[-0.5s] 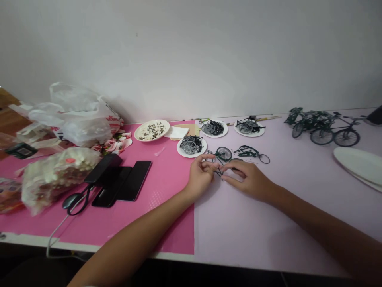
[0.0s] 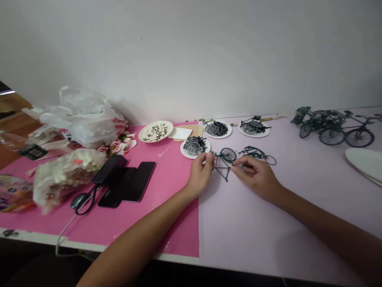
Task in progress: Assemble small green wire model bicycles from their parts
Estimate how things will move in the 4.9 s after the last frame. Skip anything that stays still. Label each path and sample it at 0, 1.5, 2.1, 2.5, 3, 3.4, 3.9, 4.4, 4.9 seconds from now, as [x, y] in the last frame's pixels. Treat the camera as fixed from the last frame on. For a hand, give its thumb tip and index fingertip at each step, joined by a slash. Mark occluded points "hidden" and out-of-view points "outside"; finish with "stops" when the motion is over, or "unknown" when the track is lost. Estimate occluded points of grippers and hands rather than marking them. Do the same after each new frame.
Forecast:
green model bicycle frame with one wheel: [221, 164] [228, 161] [226, 163] [226, 161] [218, 157] [217, 154] stops
left hand: [212, 151]/[215, 161] [231, 162]/[223, 167] [238, 174]/[227, 168] [235, 171]/[230, 166] [230, 166]/[221, 160] [226, 166]/[220, 159] [225, 167]/[222, 161] [229, 167]/[222, 162] [229, 168]/[223, 163]
right hand: [231, 169]/[234, 168] [238, 163]/[240, 165] [233, 172]/[237, 172] [232, 171]/[237, 172] [232, 167]/[237, 168] [229, 169]/[233, 169] stops

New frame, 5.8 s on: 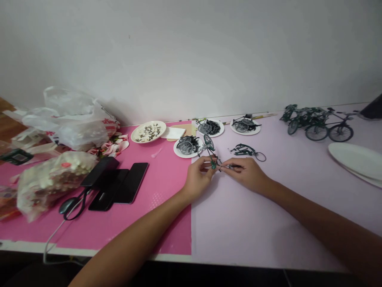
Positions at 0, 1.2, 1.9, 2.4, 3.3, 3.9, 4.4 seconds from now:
right hand: [221, 169]/[219, 169] [223, 169]/[221, 168] [221, 171]/[221, 169] [226, 163]/[227, 164] stops

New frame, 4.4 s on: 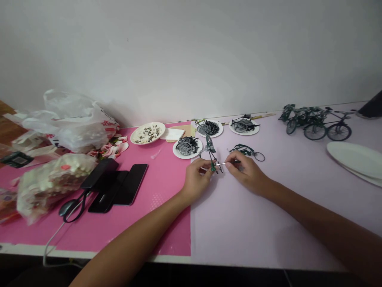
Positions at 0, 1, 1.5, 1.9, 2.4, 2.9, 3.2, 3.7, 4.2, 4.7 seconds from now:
right hand: [226, 165]/[226, 166] [224, 164]/[229, 170] [224, 163]/[237, 172] [224, 165]/[228, 170] [224, 166]/[233, 172] [224, 165]/[230, 177] [222, 166]/[224, 173] [225, 164]/[220, 167] [223, 167]/[220, 171] [222, 167]/[219, 172]

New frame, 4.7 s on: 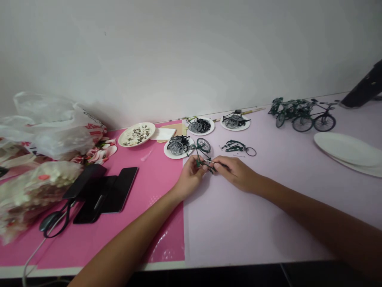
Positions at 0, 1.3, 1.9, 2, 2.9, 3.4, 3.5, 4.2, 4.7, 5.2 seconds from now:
small thin screwdriver: [217, 163] [217, 164] [217, 164] [217, 164] [216, 164] [215, 165] [215, 165] [212, 165] [218, 151] [216, 155]
left hand: [212, 165]/[202, 163] [215, 167]/[205, 163] [214, 167]/[207, 163] [214, 167]/[207, 163] [214, 167]/[206, 162] [211, 165]/[207, 160] [211, 164]/[207, 160] [210, 165]/[208, 160] [207, 164]/[205, 159] [204, 162]/[202, 157]
right hand: [214, 166]/[211, 171] [215, 166]/[214, 172] [215, 166]/[217, 173] [215, 166]/[217, 173] [215, 167]/[215, 173] [215, 168]/[211, 173] [214, 167]/[212, 174] [214, 166]/[224, 179] [220, 155]/[214, 151] [216, 157]/[215, 156]

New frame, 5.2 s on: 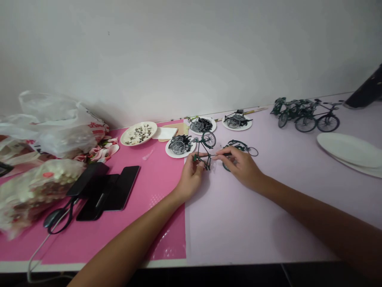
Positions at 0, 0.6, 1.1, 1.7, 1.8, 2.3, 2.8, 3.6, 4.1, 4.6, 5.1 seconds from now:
right hand: [218, 157]/[217, 155] [219, 157]/[217, 156] [220, 156]/[217, 155] [220, 157]/[219, 158] [220, 156]/[222, 161] [220, 156]/[226, 162] [221, 157]/[223, 159] [220, 158]/[223, 160] [220, 157]/[224, 161] [220, 155]/[230, 167] [220, 156]/[223, 159]

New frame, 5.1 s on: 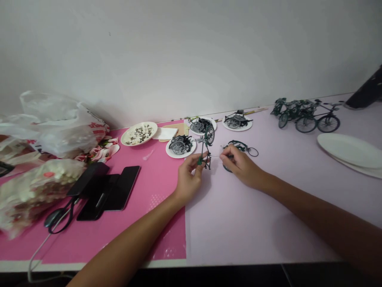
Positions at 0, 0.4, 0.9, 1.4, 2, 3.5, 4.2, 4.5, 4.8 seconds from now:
green model bicycle frame with one wheel: [206, 147] [208, 147] [208, 146] [207, 146] [207, 146] [205, 148] [201, 150] [201, 150] [197, 148]
small thin screwdriver: [220, 156] [221, 156] [220, 156] [219, 156] [220, 156] [220, 157] [249, 135] [255, 140] [253, 141]
left hand: [206, 162]/[205, 156] [208, 163]/[208, 158] [207, 163]/[208, 156] [206, 163]/[206, 155] [205, 163]/[207, 155] [205, 162]/[205, 155] [206, 164]/[199, 161] [207, 167]/[196, 162] [203, 159]/[192, 161]
right hand: [220, 157]/[223, 160] [221, 153]/[230, 167] [221, 152]/[231, 164] [220, 156]/[223, 159] [220, 156]/[224, 159] [220, 159]/[222, 160] [247, 135]/[249, 136] [252, 142]/[255, 141] [255, 150]/[253, 148]

